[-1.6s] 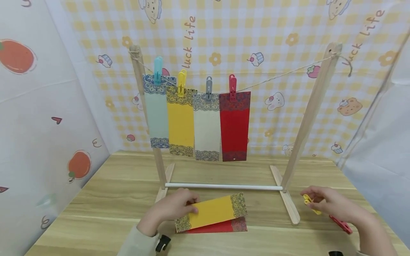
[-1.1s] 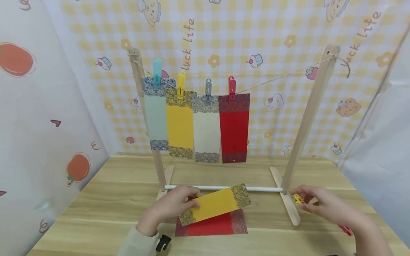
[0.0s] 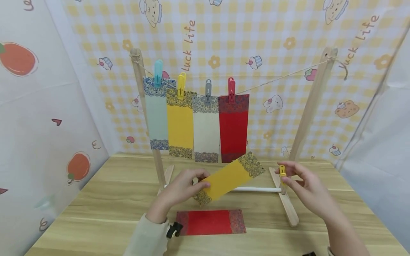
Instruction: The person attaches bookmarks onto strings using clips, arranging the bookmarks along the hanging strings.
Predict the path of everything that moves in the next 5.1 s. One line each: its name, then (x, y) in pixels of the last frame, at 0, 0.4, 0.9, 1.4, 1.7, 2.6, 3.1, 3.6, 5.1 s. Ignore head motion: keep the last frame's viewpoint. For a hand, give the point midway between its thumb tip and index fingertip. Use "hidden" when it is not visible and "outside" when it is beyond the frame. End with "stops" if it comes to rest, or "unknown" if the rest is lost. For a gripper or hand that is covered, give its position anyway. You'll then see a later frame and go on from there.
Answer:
yellow bookmark with lace-patterned ends: (229, 178) (232, 166) (239, 156) (247, 146) (250, 141) (253, 134) (252, 130) (255, 128) (256, 127)
yellow plastic clip: (283, 172) (281, 159) (279, 130) (265, 102) (266, 86) (262, 78) (257, 85) stops
left hand: (209, 186) (211, 177) (221, 170) (231, 162) (235, 159) (241, 154) (242, 150) (245, 149) (240, 166)
right hand: (278, 172) (278, 155) (278, 125) (265, 95) (265, 77) (259, 69) (254, 75) (254, 78) (271, 75)

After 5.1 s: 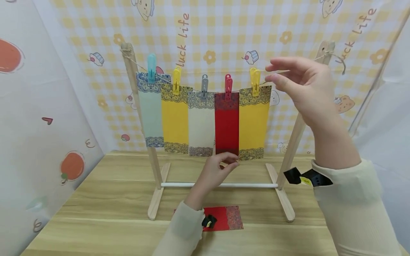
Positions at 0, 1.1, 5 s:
red bookmark with lace-patterned ends: (217, 218) (217, 218) (205, 224)
left hand: (238, 163) (208, 201) (199, 221)
right hand: (269, 69) (319, 161) unknown

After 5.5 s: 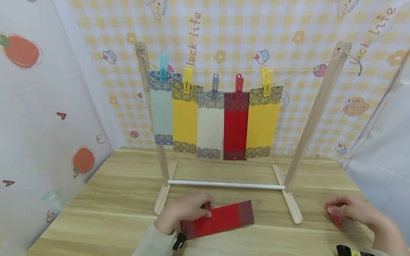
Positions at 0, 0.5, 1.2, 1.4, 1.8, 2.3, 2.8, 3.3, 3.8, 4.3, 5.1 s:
red bookmark with lace-patterned ends: (218, 220) (226, 209) (242, 200) (246, 196) (251, 184) (263, 165) (274, 150) (282, 142) (285, 134) (286, 129) hidden
red plastic clip: (334, 215) (334, 207) (323, 189) (321, 185) (321, 171) (321, 146) (320, 110) (316, 83) (314, 62) (306, 60) hidden
left hand: (209, 218) (215, 208) (229, 201) (232, 197) (236, 187) (246, 173) (258, 159) (266, 153) (270, 146) (272, 141) unknown
right hand: (326, 207) (328, 198) (318, 184) (316, 180) (319, 165) (322, 140) (324, 102) (320, 73) (321, 47) (309, 45) unknown

